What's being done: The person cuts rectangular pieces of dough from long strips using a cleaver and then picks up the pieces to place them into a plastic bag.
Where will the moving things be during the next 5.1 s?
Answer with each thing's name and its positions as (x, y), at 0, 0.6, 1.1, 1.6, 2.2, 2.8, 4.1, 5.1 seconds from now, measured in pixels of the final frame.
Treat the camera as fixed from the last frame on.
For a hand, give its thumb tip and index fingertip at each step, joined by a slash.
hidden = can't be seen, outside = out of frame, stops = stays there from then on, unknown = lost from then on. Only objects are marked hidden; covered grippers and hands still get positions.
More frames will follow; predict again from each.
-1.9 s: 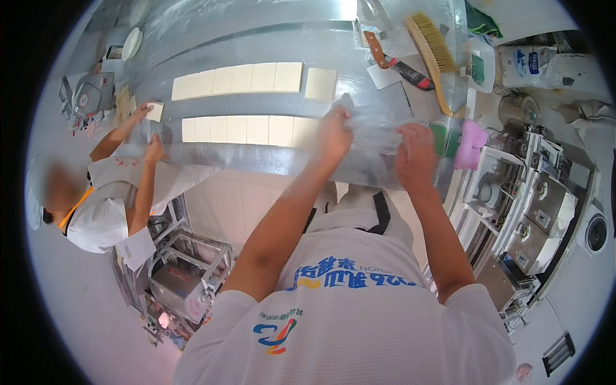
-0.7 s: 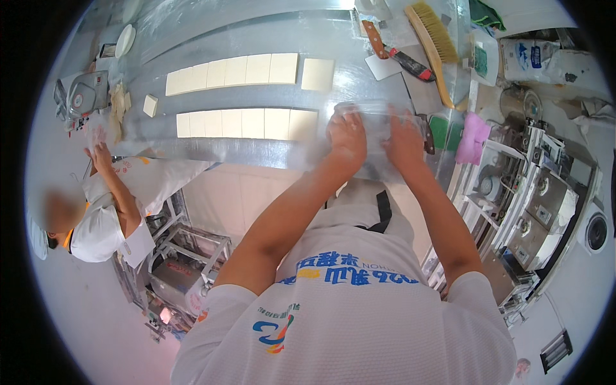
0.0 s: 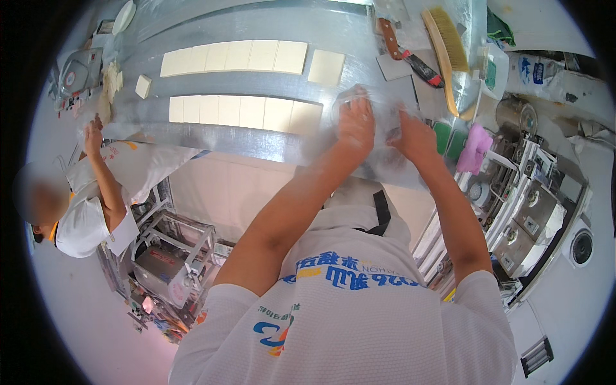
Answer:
clear plastic bag: (379, 137) (362, 128) (362, 128) (362, 128) (362, 128) (370, 138) (369, 126) (362, 136)
stack of square dough sheets: (326, 68) (328, 69) (326, 73) (322, 60) (336, 120) (418, 140) (365, 98) (359, 99)
left hand: (360, 126)/(364, 98) (327, 103)/(327, 100) (333, 84)/(331, 82) (305, 74)/(326, 83) (333, 113)/(338, 108) (357, 142)/(342, 143) (352, 94)/(356, 107) (296, 75)/(299, 80)
right hand: (392, 142)/(400, 109) (328, 62)/(333, 47) (331, 72)/(338, 56) (327, 72)/(327, 47) (364, 99)/(347, 101) (427, 139)/(424, 129) (370, 93)/(372, 84) (298, 63)/(305, 49)

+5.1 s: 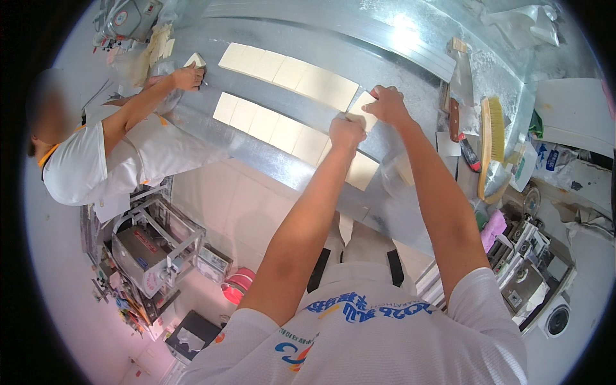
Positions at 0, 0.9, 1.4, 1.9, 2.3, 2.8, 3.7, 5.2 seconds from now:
clear plastic bag: (401, 188) (401, 188) (401, 188) (401, 188) (401, 188) (427, 195) (436, 205) (433, 215)
stack of square dough sheets: (364, 110) (365, 115) (378, 155) (393, 189) (420, 201) (422, 187) (429, 205) (482, 202)
left hand: (359, 121)/(360, 127) (362, 124)/(357, 122) (361, 116)/(397, 127) (393, 172)/(400, 172) (421, 191)/(421, 186) (416, 191)/(416, 179) (422, 205)/(419, 190) (418, 202)/(424, 202)
right hand: (363, 110)/(373, 97) (367, 117)/(373, 96) (389, 154)/(401, 117) (400, 192)/(424, 167) (428, 204)/(446, 182) (470, 202)/(461, 198) (457, 191)/(424, 185) (490, 199)/(490, 187)

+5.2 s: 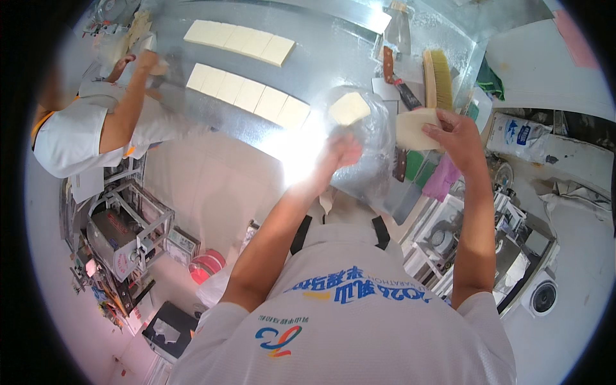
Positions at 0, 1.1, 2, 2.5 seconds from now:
clear plastic bag: (362, 144) (358, 133) (358, 133) (357, 121)
stack of square dough sheets: (418, 130) (377, 161) (363, 139) (362, 133)
left hand: (347, 135)/(357, 139) (347, 127)/(386, 139) (362, 137)/(358, 136) (359, 138)/(351, 147)
right hand: (427, 126)/(428, 117) (384, 153)/(388, 151) (369, 131)/(371, 129) (374, 124)/(377, 117)

